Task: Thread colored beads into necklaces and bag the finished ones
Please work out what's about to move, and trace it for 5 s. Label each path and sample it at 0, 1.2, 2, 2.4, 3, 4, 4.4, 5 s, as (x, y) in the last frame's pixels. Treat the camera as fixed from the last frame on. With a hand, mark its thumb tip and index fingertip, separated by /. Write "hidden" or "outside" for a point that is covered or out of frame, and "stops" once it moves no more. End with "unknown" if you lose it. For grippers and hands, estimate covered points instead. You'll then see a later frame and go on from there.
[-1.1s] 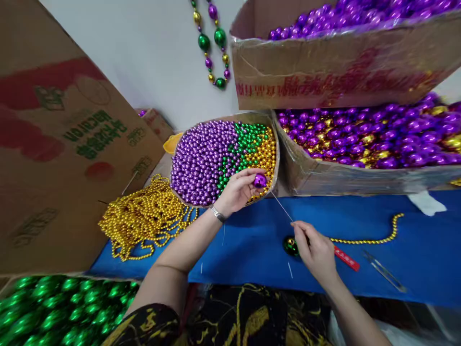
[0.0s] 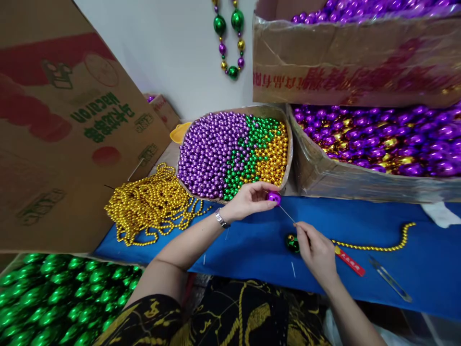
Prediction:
long beading needle: (287, 214) (289, 198) (306, 202) (311, 196) (298, 195) (285, 215) (282, 215) (284, 219)
purple oval bead: (274, 199) (297, 211) (314, 219) (323, 216) (311, 217) (290, 221) (287, 222) (286, 225)
small green bead: hidden (277, 177) (310, 209) (318, 206) (304, 206) (282, 211) (280, 212) (283, 218)
gold oval bead: hidden hidden hidden hidden (284, 176) (271, 201) (267, 202) (281, 208)
left hand: (278, 207)/(281, 193) (277, 174)/(277, 175) (347, 144)/(353, 141) (336, 143)/(344, 139) (281, 173)/(291, 168) (271, 202)/(276, 187) (268, 208)/(274, 192) (266, 198)/(272, 190)
right hand: (298, 230)/(294, 225) (304, 227)/(300, 222) (321, 231)/(314, 228) (331, 229)/(323, 227) (319, 235)/(315, 229) (299, 236)/(296, 230) (294, 235)/(291, 229) (288, 230)/(284, 235)

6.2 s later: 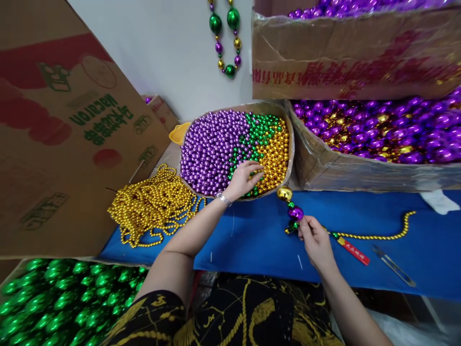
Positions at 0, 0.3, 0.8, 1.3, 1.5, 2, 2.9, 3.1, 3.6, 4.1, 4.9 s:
long beading needle: (292, 207) (293, 206) (289, 207) (282, 205) (282, 205) (275, 215) (247, 211) (247, 212) (243, 212) (263, 212) (268, 217)
purple oval bead: (296, 213) (298, 214) (293, 213) (290, 213) (290, 215) (285, 221) hidden hidden hidden hidden hidden
small green bead: (291, 205) (293, 205) (288, 205) (282, 205) (283, 206) (277, 215) hidden hidden hidden hidden hidden
gold oval bead: (285, 194) (287, 194) (282, 195) (273, 195) (274, 197) (267, 207) (275, 237) stops
small purple bead: hidden hidden hidden (261, 181) (261, 184) (259, 202) hidden hidden hidden hidden hidden
large green oval bead: hidden hidden hidden hidden hidden hidden hidden hidden (123, 222) (229, 192) (251, 208)
left hand: (262, 171)/(263, 168) (241, 157)/(244, 157) (240, 168)/(241, 166) (259, 180)/(262, 177) (260, 183)/(263, 179) (262, 204)/(263, 198) (117, 281)/(113, 289) (142, 309)/(139, 321) (122, 229)/(118, 221) (220, 188)/(227, 184) (249, 214)/(251, 192)
right hand: (301, 221)/(297, 226) (302, 221)/(299, 227) (297, 221)/(294, 225) (297, 221)/(294, 226) (299, 223)/(295, 226) (293, 229)/(290, 225) (263, 225)/(256, 223) (261, 225)/(255, 223) (258, 230)/(253, 226) (281, 229)/(275, 225) (279, 226)/(274, 225)

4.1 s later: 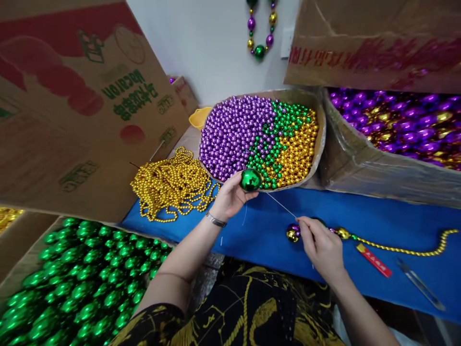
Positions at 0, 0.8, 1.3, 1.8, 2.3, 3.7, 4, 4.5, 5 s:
long beading needle: (282, 206) (287, 211) (292, 212) (295, 193) (301, 190) (285, 198) (280, 198) (337, 174) (391, 190)
partly strung necklace with gold chain: (343, 234) (343, 234) (343, 234) (343, 234) (343, 234) (343, 234) (343, 234) (342, 239) (333, 218)
large green oval bead: (250, 180) (272, 199) (278, 200) (303, 207) (310, 205) (283, 209) (285, 217) (286, 202) (260, 216)
small gold bead: hidden hidden hidden hidden (290, 161) (282, 208) (293, 208) (318, 208) (268, 229)
left hand: (242, 175)/(248, 172) (271, 205)/(274, 183) (279, 206)/(284, 185) (296, 164)/(299, 160) (299, 157)/(301, 156) (278, 197)/(277, 196) (280, 191)/(280, 190) (290, 213)/(294, 192) (228, 217)/(227, 202)
right hand: (301, 225)/(295, 220) (298, 222)/(292, 220) (301, 220)/(295, 220) (310, 220)/(306, 225) (320, 221)/(312, 221) (294, 213)/(290, 199) (284, 203)/(278, 203) (347, 201)/(336, 203) outside

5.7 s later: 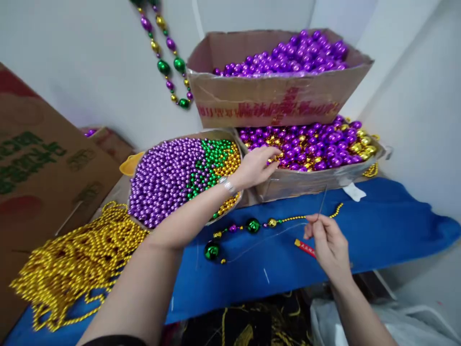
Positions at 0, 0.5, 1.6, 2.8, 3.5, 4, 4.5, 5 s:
long beading needle: (323, 200) (304, 195) (276, 206) (266, 219) (257, 206) (254, 203) (272, 203) (285, 196)
purple oval bead: hidden (297, 148) (252, 187) (250, 207) (268, 217) (266, 214) (278, 212) (295, 211)
small green bead: hidden hidden hidden hidden hidden (240, 190) (266, 196) (290, 203)
left hand: (277, 164)/(281, 157) (297, 151)/(299, 144) (249, 185)/(255, 181) (255, 220)/(254, 202) (222, 178)/(223, 177) (239, 188)/(242, 188) (262, 189)/(265, 178) (277, 145)/(279, 142)
right hand: (314, 225)/(306, 219) (314, 218)/(307, 211) (293, 225)/(286, 217) (276, 231)/(270, 227) (276, 228)/(272, 224) (275, 225)/(270, 221) (286, 225)/(280, 220) (302, 223)/(295, 220)

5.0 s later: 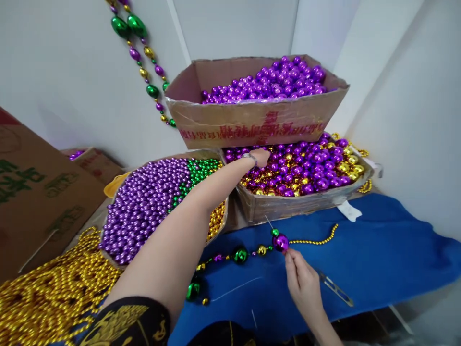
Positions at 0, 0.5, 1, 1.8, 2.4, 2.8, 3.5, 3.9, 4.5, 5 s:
long beading needle: (270, 224) (275, 220) (248, 225) (248, 247) (237, 253) (231, 254) (236, 246) (225, 248) (226, 250) (233, 277)
purple oval bead: (281, 242) (285, 239) (268, 242) (259, 253) (249, 258) (243, 258) (246, 252) (239, 254) (240, 256) (247, 274)
small green bead: (275, 233) (280, 229) (259, 233) (250, 245) (241, 251) (234, 251) (239, 245) (230, 245) (230, 248) (242, 270)
gold oval bead: hidden (264, 160) (224, 220) (222, 244) (208, 249) (202, 253) (226, 236) (214, 238) (214, 242) (232, 265)
small purple bead: hidden hidden hidden hidden hidden hidden hidden (194, 229) (198, 237) (216, 267)
left hand: (264, 164)/(266, 160) (265, 159)/(269, 155) (228, 223)/(231, 209) (232, 256)/(226, 228) (217, 261)/(214, 237) (212, 264)/(209, 242) (191, 206)/(195, 203) (192, 231)/(198, 225) (196, 240)/(201, 228) (216, 265)/(217, 263)
right hand: (288, 257)/(282, 254) (290, 256)/(284, 249) (275, 263)/(270, 255) (264, 270)/(260, 262) (251, 272)/(249, 267) (243, 274)/(242, 269) (245, 271)/(244, 266) (240, 271)/(238, 267) (242, 273)/(239, 269) (247, 282)/(251, 274)

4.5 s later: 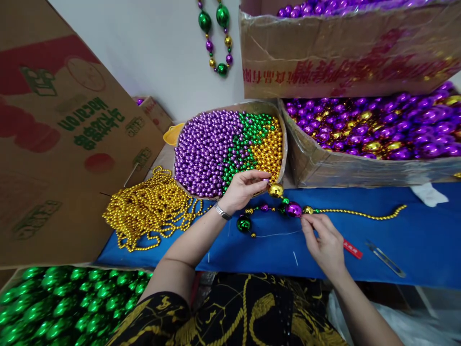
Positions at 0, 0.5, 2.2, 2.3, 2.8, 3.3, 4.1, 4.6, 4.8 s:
long beading needle: (285, 200) (288, 223) (270, 212) (259, 218) (260, 231) (260, 229) (270, 230) (276, 203) (282, 201)
purple oval bead: (294, 210) (292, 226) (261, 236) stops
small green bead: (285, 201) (288, 222) (271, 225) stops
gold oval bead: (276, 191) (283, 215) (277, 236) stops
small purple bead: (268, 182) (280, 210) hidden hidden hidden hidden hidden (287, 242) (287, 242)
large green oval bead: hidden hidden (48, 322) (110, 257) (231, 210) (233, 209) (254, 219) (288, 219) (293, 218)
left hand: (268, 184)/(268, 175) (281, 209)/(279, 208) (88, 278)/(74, 277) (108, 261)/(105, 251) (225, 210)/(228, 199) (232, 211)/(229, 198) (261, 235)/(247, 201) (267, 174)/(270, 176) (270, 175)/(272, 174)
right hand: (304, 222)/(299, 218) (298, 231)/(298, 227) (280, 236)/(274, 235) (273, 242)/(268, 239) (279, 251)/(274, 246) (279, 249)/(272, 245) (278, 242)/(272, 238) (298, 237)/(291, 234) (302, 235)/(297, 233)

